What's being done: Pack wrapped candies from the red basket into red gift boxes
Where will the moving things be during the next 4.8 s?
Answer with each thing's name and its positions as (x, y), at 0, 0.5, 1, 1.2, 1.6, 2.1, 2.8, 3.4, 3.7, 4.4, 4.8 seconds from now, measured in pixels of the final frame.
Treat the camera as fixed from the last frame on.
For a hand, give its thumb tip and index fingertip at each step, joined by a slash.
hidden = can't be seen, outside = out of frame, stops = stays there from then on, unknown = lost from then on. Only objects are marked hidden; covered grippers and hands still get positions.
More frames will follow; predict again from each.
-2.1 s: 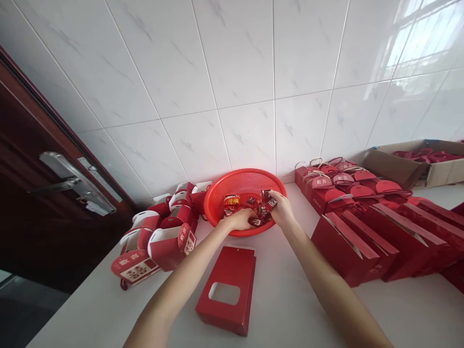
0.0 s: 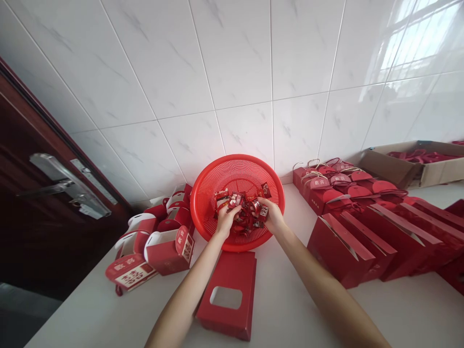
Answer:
bunch of wrapped candies: (262, 210) (263, 211) (262, 214) (262, 213) (262, 212) (260, 212) (257, 213) (255, 211) (255, 211) (254, 206) (251, 208)
red candy packet with white label: hidden hidden hidden hidden hidden (240, 210) (245, 210) (249, 210) (250, 210) (249, 203) (248, 207)
left hand: (242, 205)/(241, 204) (237, 208)/(240, 206) (233, 223)/(243, 209) (233, 222)/(242, 209) (236, 221)/(240, 215) (239, 212)/(239, 209) (245, 218)/(246, 214) (237, 230)/(243, 217) (242, 233)/(247, 217) (231, 205)/(230, 199) (225, 204)/(221, 194)
right hand: (257, 199)/(257, 198) (256, 200)/(257, 199) (257, 203)/(259, 202) (256, 203)/(258, 202) (256, 203)/(258, 201) (256, 201)/(256, 202) (247, 212)/(253, 204) (252, 209)/(256, 202) (252, 210)/(256, 202) (253, 203)/(255, 194) (252, 207)/(249, 195)

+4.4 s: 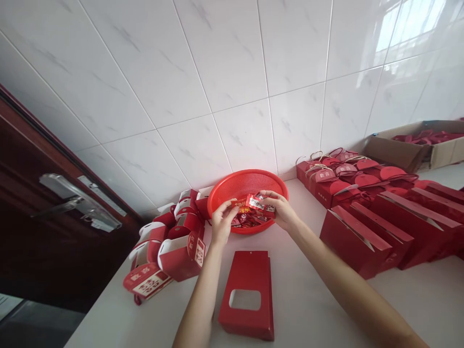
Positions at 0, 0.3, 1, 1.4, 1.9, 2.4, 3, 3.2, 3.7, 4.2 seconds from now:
flat red gift box with window: (248, 292) (248, 292) (248, 292) (248, 293) (252, 323) (254, 322) (245, 256) (250, 257) stops
bunch of wrapped candies: (262, 205) (259, 207) (254, 214) (259, 213) (266, 209) (268, 209) (269, 217) (267, 222) (262, 222) (251, 225)
red candy packet with white label: (256, 203) (257, 207) (257, 221) (261, 219) (268, 217) (272, 217) (275, 233) (273, 238) (263, 235) (251, 240)
left hand: (238, 206)/(237, 200) (233, 206)/(228, 196) (240, 231)/(240, 227) (251, 266)/(252, 247) (251, 271)/(254, 271) (254, 284)/(255, 282) (238, 241)/(251, 248) (245, 246)/(248, 235) (248, 253)/(246, 225) (250, 252)/(246, 223)
right hand: (260, 202)/(262, 193) (260, 207)/(256, 195) (257, 216)/(248, 203) (261, 213)/(253, 199) (268, 210)/(258, 195) (272, 209)/(261, 194) (276, 224)/(257, 211) (275, 228)/(254, 219) (267, 229)/(247, 217) (247, 241)/(238, 222)

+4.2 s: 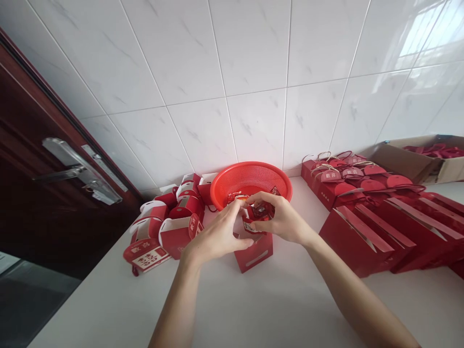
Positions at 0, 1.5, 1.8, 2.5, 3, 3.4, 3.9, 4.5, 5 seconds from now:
flat red gift box with window: (253, 246) (252, 253) (253, 255) (247, 271) (244, 273) (240, 274) (244, 265) (254, 257) (280, 266)
bunch of wrapped candies: (257, 213) (255, 215) (257, 223) (246, 234) (249, 258) (251, 279) (253, 274) (255, 271) (279, 278)
red candy packet with white label: (253, 227) (287, 286) (287, 286) (286, 278) (270, 244) (243, 237) hidden hidden hidden
left hand: (252, 238)/(251, 211) (254, 237)/(250, 191) (252, 237)/(255, 196) (247, 245)/(251, 236) (251, 246)/(255, 237) (247, 240)/(245, 236) (237, 236)/(247, 228) (253, 229)/(256, 207) (266, 237)/(266, 227)
right hand: (251, 227)/(244, 208) (258, 195)/(249, 195) (263, 201)/(258, 199) (290, 284)/(280, 268) (276, 234)/(276, 211) (247, 231)/(253, 221) (248, 225)/(248, 216) (263, 234)/(261, 217) (287, 234)/(285, 234)

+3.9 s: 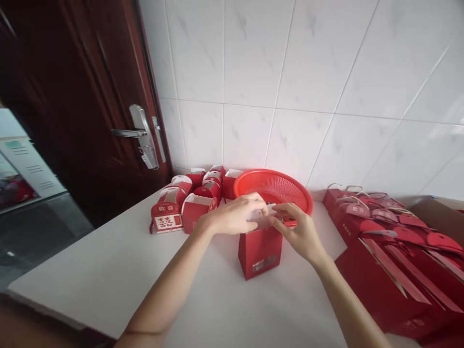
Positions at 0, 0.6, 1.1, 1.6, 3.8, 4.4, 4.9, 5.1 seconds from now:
flat red gift box with window: (261, 247) (268, 243) (288, 261) (288, 260) hidden outside outside outside
bunch of wrapped candies: (263, 264) (266, 262) (287, 280) (290, 277) outside hidden hidden hidden
left hand: (257, 224)/(268, 220) (275, 220)/(282, 203) (283, 235)/(284, 228) (280, 233)/(286, 228) (286, 258)/(285, 270) (288, 267)/(285, 277) (287, 269)/(284, 278) (276, 246)/(274, 256)
right hand: (271, 216)/(271, 210) (282, 232)/(281, 217) (308, 238)/(303, 240) (316, 232)/(310, 247) unknown

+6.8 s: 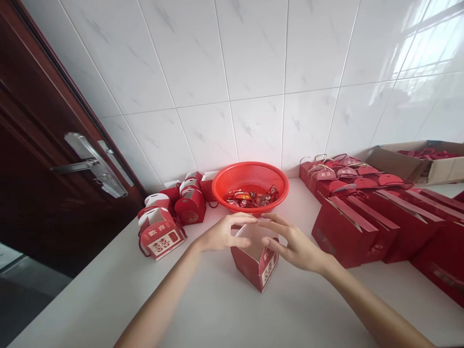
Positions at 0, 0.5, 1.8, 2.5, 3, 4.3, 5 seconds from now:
left hand: (252, 246)/(260, 222) (251, 216)/(257, 203) (248, 195)/(254, 195) (249, 188)/(258, 188) (255, 210)/(266, 208) (258, 204)/(262, 204) (256, 186)/(257, 184)
right hand: (263, 239)/(253, 225) (271, 225)/(265, 219) (277, 230)/(272, 221) (277, 229)/(270, 224) (276, 230)/(270, 226) (276, 231)/(270, 231) (277, 204)/(272, 204)

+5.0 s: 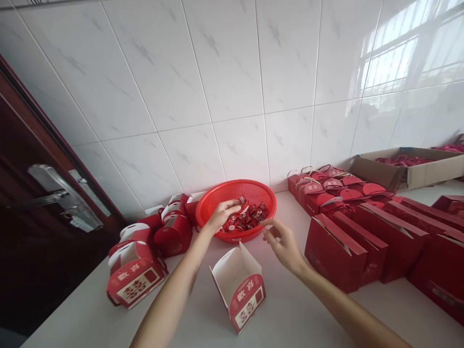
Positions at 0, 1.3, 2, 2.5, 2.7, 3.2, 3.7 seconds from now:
small red and white wrapped candy: (241, 202) (244, 201) (239, 203) (239, 202) (239, 202) (252, 198) (256, 200)
right hand: (264, 228)/(259, 228) (244, 202)/(247, 202) (240, 205)/(246, 208) (241, 204)/(242, 205) (241, 202)/(242, 204) (254, 195)/(258, 200) (253, 193)/(258, 200)

